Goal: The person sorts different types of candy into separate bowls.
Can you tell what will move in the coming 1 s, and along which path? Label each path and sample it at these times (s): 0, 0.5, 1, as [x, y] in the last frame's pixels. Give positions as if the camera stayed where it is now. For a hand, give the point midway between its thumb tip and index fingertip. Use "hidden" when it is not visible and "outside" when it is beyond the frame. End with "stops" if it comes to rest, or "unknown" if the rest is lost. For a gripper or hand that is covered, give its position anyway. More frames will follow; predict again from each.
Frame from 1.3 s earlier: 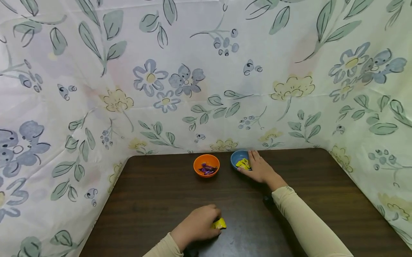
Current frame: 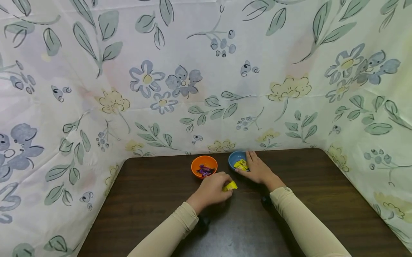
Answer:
yellow wrapped candy: [230, 186] [232, 169] [234, 162]
left hand: [232, 189] [233, 172] [237, 163]

